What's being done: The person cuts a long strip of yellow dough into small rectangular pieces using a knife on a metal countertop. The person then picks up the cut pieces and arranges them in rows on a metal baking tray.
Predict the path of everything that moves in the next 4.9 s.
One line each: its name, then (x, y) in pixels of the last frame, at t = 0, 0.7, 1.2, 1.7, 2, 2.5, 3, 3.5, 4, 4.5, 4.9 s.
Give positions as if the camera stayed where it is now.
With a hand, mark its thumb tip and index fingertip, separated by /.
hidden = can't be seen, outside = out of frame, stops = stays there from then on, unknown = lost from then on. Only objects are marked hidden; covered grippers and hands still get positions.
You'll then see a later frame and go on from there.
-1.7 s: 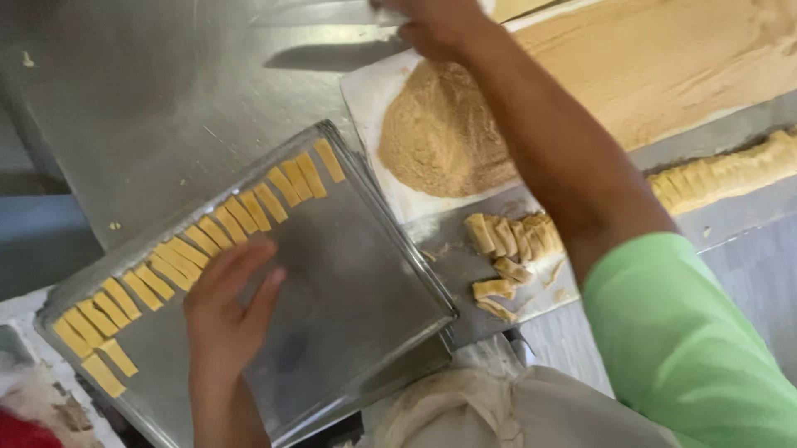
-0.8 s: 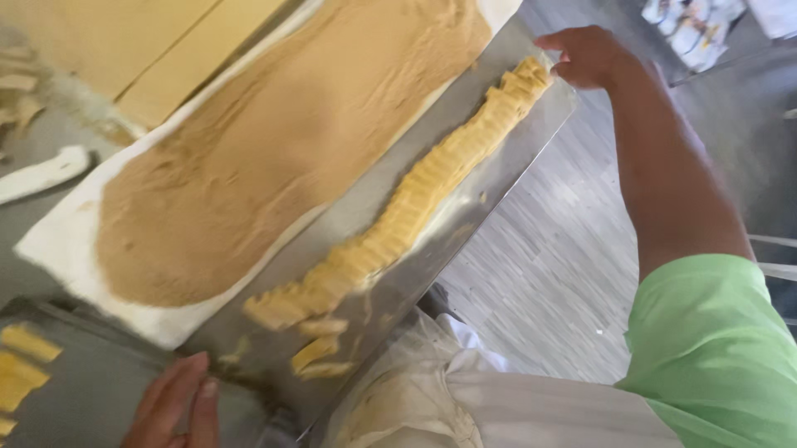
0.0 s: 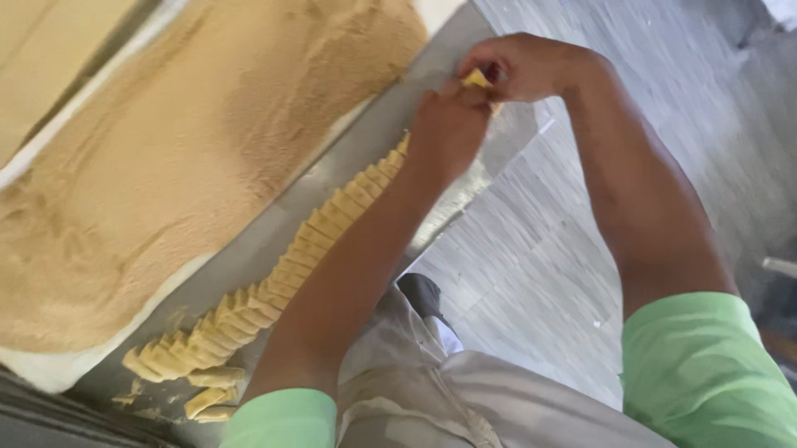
bunch of yellow dough strips: (479, 85) (318, 158) outside outside outside outside outside outside outside outside outside
left hand: (481, 119)/(484, 111) (319, 180)/(322, 144) outside/(83, 447) outside outside outside outside outside outside outside outside
right hand: (487, 104)/(467, 76) (345, 178)/(319, 147) outside outside outside outside outside outside outside outside outside

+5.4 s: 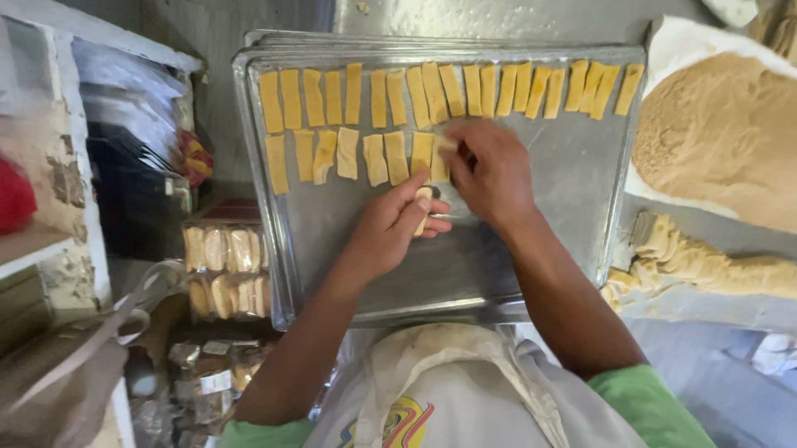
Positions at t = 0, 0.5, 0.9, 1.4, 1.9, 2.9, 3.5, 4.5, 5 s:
bunch of yellow dough strips: hidden hidden outside outside outside (445, 231) (511, 190) (546, 193) (614, 202)
left hand: (420, 202)/(428, 171) (447, 220)/(448, 181) (493, 211)/(488, 182) (672, 279)/(668, 260) (659, 302)/(658, 278) (420, 214)/(412, 166) (473, 187)/(473, 156) (498, 183)/(501, 160) (549, 191)/(548, 167)
right hand: (445, 158)/(449, 135) (483, 156)/(487, 137) (694, 261)/(696, 243) outside outside (471, 168)/(470, 145) (503, 172)/(511, 146) (535, 174)/(539, 147) (575, 182)/(586, 152)

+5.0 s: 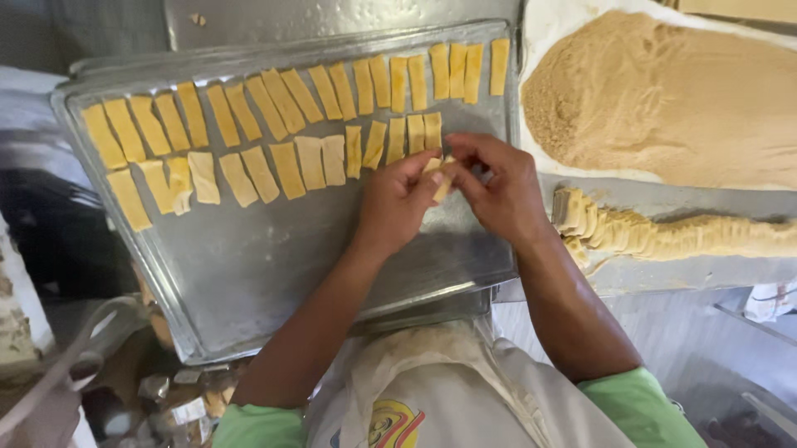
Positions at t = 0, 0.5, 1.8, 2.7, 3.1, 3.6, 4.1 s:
bunch of yellow dough strips: (440, 177) (473, 154) hidden hidden hidden hidden hidden
bunch of yellow dough strips: hidden outside outside outside (515, 267) (439, 272) (292, 267)
left hand: (436, 177)/(440, 155) (468, 180)/(469, 145) (715, 296)/(729, 288) (726, 249)/(729, 226) (459, 202)/(461, 177) (438, 210)/(438, 172) (360, 205)/(358, 169)
right hand: (452, 165)/(453, 135) (476, 145)/(477, 125) (726, 273)/(717, 242) (738, 266)/(768, 240) (488, 208)/(492, 194) (459, 193)/(456, 171) (406, 185)/(405, 173)

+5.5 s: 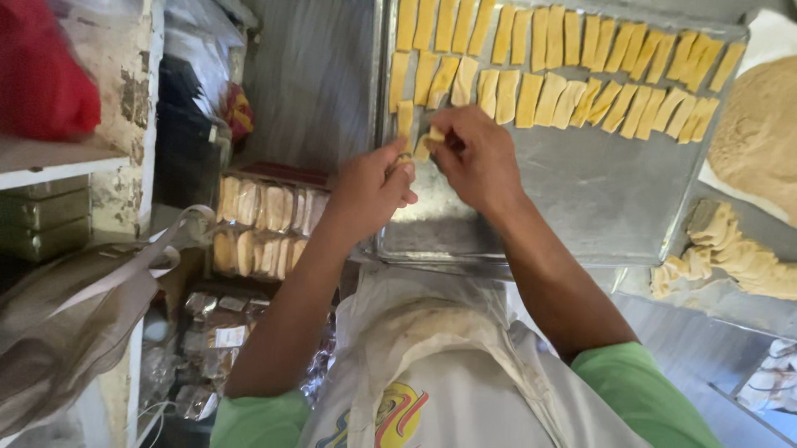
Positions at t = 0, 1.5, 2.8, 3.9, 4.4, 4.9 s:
bunch of yellow dough strips: (403, 164) (452, 169) hidden hidden hidden hidden
bunch of loose yellow dough strips: (666, 276) (666, 276) (589, 265) (508, 188) (505, 184) (375, 212)
left hand: (409, 172)/(407, 151) (438, 177)/(443, 144) (632, 258)/(631, 255) (546, 208)/(539, 182) (547, 205)/(546, 188) (400, 229)/(397, 213)
right hand: (431, 146)/(435, 126) (462, 156)/(465, 140) (630, 291)/(641, 283) (574, 224)/(575, 210) (729, 109)/(768, 81) (445, 203)/(446, 194)

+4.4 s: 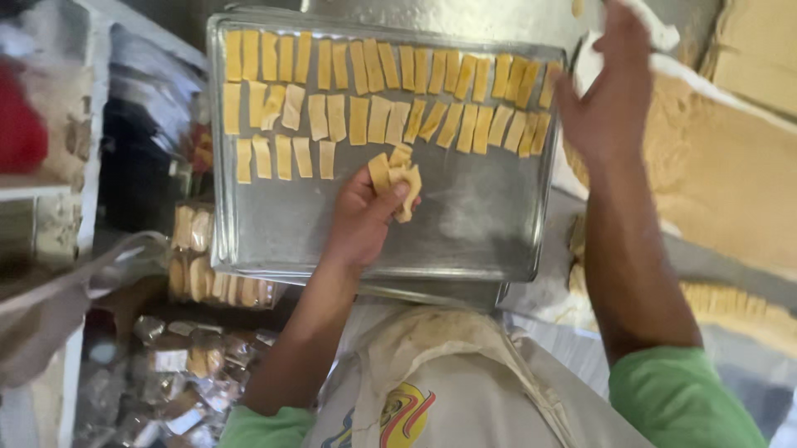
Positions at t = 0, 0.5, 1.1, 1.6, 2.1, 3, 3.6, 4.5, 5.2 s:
bunch of loose yellow dough strips: (396, 178) (214, 214) (217, 123) (197, 119) (185, 145) (248, 133) (340, 113) hidden hidden
bunch of yellow dough strips: (561, 227) (561, 227) (561, 227) (561, 227) (561, 227) (561, 227) (561, 227) (561, 227) (488, 203)
left hand: (401, 185)/(403, 170) (264, 211)/(264, 196) (302, 166)/(313, 164) (295, 169)/(305, 157) (285, 175)/(285, 155) (303, 161)/(316, 146) (358, 144)/(352, 136) (424, 170)/(420, 157) (451, 226)/(454, 208)
right hand: (547, 87)/(572, 59) (300, 182)/(300, 173) (306, 172)/(309, 157) (312, 165)/(310, 159) (303, 186)/(304, 169) (346, 187)/(348, 170) (375, 143)/(378, 134) (474, 195)/(481, 188) (492, 212)/(486, 194)

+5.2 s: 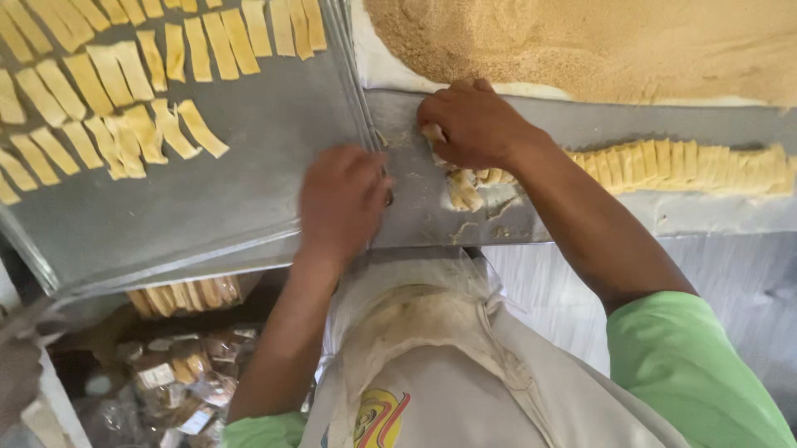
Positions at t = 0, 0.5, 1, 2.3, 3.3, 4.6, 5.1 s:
bunch of yellow dough strips: (438, 134) (432, 159) (286, 164) (333, 163) (380, 176) hidden hidden
bunch of yellow dough strips: hidden hidden (505, 155) (505, 155) (505, 155) (439, 163) (436, 174)
left hand: (390, 183)/(385, 162) (403, 181)/(403, 145) (262, 176)/(260, 150) (298, 170)/(301, 143) (368, 159)/(371, 152) (335, 174)/(334, 153) (360, 209)/(356, 183)
right hand: (439, 147)/(426, 129) (420, 178)/(416, 146) (311, 195)/(303, 179) (315, 128)/(306, 97) (380, 155)/(368, 136) (439, 170)/(417, 137) (440, 201)/(419, 169)

